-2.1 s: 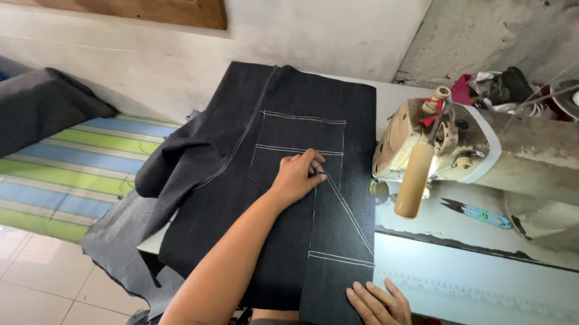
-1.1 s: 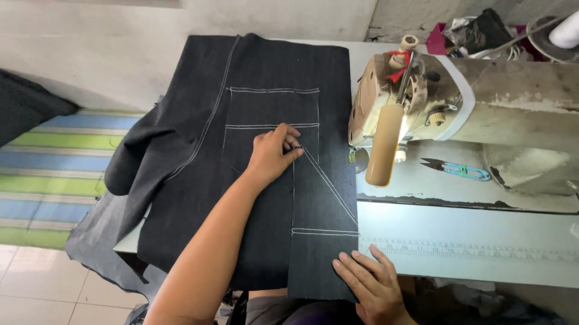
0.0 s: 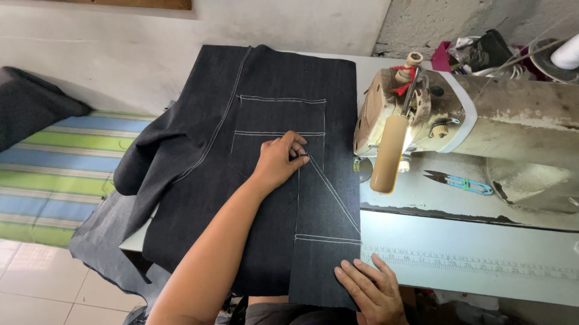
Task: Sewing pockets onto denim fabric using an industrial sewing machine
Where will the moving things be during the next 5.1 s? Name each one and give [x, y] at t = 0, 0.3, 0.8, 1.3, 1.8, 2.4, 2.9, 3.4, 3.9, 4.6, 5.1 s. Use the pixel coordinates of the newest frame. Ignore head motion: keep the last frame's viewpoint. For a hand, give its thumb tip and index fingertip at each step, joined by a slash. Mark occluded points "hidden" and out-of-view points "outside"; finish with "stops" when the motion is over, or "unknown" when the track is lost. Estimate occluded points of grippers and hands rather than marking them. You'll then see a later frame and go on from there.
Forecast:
right hand: [348, 304]/[337, 271] [339, 318]/[336, 271] [338, 308]/[337, 270] [350, 284]/[340, 266] [337, 316]/[337, 269] [367, 287]/[338, 271] [366, 287]/[339, 271] [369, 291]/[344, 272] [360, 283]/[354, 277] [366, 294]/[354, 282] [359, 288]/[352, 279]

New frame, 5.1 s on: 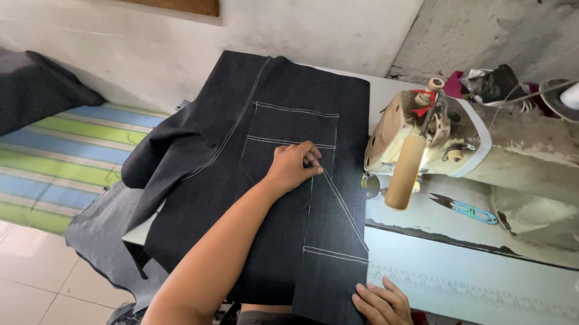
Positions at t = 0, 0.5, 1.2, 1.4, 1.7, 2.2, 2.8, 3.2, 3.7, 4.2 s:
dark denim trouser panel: [253, 173] [252, 177] [248, 174] [266, 180] [267, 189] [266, 188] [267, 178] [268, 175] [266, 177] [262, 175]
slanted denim pocket piece with white stitching: [335, 249] [335, 248] [330, 212] [330, 210] [328, 207] [329, 204] [328, 210] [330, 212] [333, 211] [334, 215]
left hand: [322, 173]/[319, 161] [322, 173]/[318, 161] [316, 146]/[316, 134] [316, 143]/[315, 134] [315, 139]/[313, 134] [315, 138]/[309, 134] [316, 141]/[309, 137] [315, 142]/[310, 139] [317, 141]/[312, 138] [343, 223]/[345, 206]
right hand: [359, 304]/[353, 294] [352, 308]/[354, 292] [367, 271]/[352, 250] [365, 267]/[350, 249] [358, 262]/[347, 247] [358, 259]/[347, 247] [357, 265]/[349, 253] [360, 269]/[351, 254] [366, 272]/[354, 253] [367, 271]/[355, 255]

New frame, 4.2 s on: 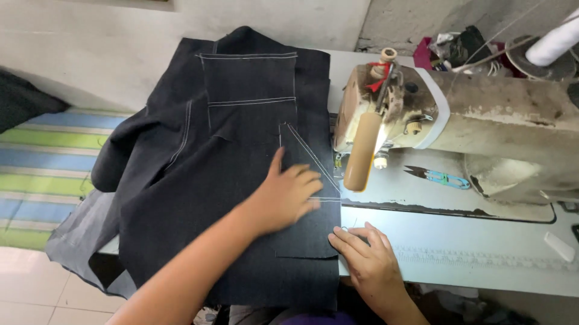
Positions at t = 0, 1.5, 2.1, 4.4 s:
dark denim trouser panel: [231, 167] [237, 164] [247, 159] [230, 157]
slanted denim pocket piece with white stitching: [308, 199] [310, 175] stops
left hand: [319, 206]/[320, 188] [172, 124]/[142, 110] [233, 103]/[238, 95] [297, 153]/[287, 150]
right hand: [345, 250]/[331, 237] [342, 226]/[331, 213] [343, 225]/[332, 212] [502, 176]/[496, 168]

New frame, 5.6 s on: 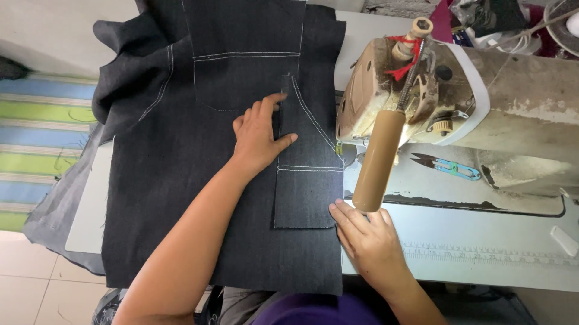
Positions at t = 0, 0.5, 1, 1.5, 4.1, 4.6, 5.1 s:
dark denim trouser panel: [217, 140] [217, 141] [217, 144] [225, 147] [210, 128] [213, 125] [207, 127]
slanted denim pocket piece with white stitching: [308, 166] [308, 163] [308, 160] [311, 163] [301, 108] [304, 107] [295, 112]
left hand: [295, 139]/[285, 98] [293, 135]/[300, 121] [315, 202]/[326, 171] [323, 229]/[323, 201] [307, 168]/[327, 152] [310, 165]/[329, 151] [317, 169]/[329, 146]

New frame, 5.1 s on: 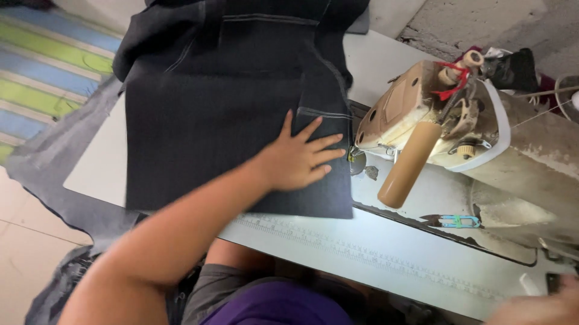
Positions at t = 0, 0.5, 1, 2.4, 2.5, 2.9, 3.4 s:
dark denim trouser panel: [237, 104] [234, 132] [223, 166] [237, 199] [225, 206] [237, 195] [239, 187]
slanted denim pocket piece with white stitching: [323, 112] [308, 134] [319, 169] [302, 170] [300, 175] [300, 175] [305, 171]
left hand: [331, 169]/[345, 152] [318, 190]/[337, 171] [302, 140]/[306, 137] [126, 157]/[112, 161] [43, 182]/[30, 174] outside [73, 225]/[120, 216]
right hand: [554, 283]/[565, 271] [317, 250]/[299, 250] [321, 225]/[334, 196] [330, 230]/[341, 198] [330, 234]/[339, 201] [331, 234]/[340, 203] [331, 231]/[343, 199]

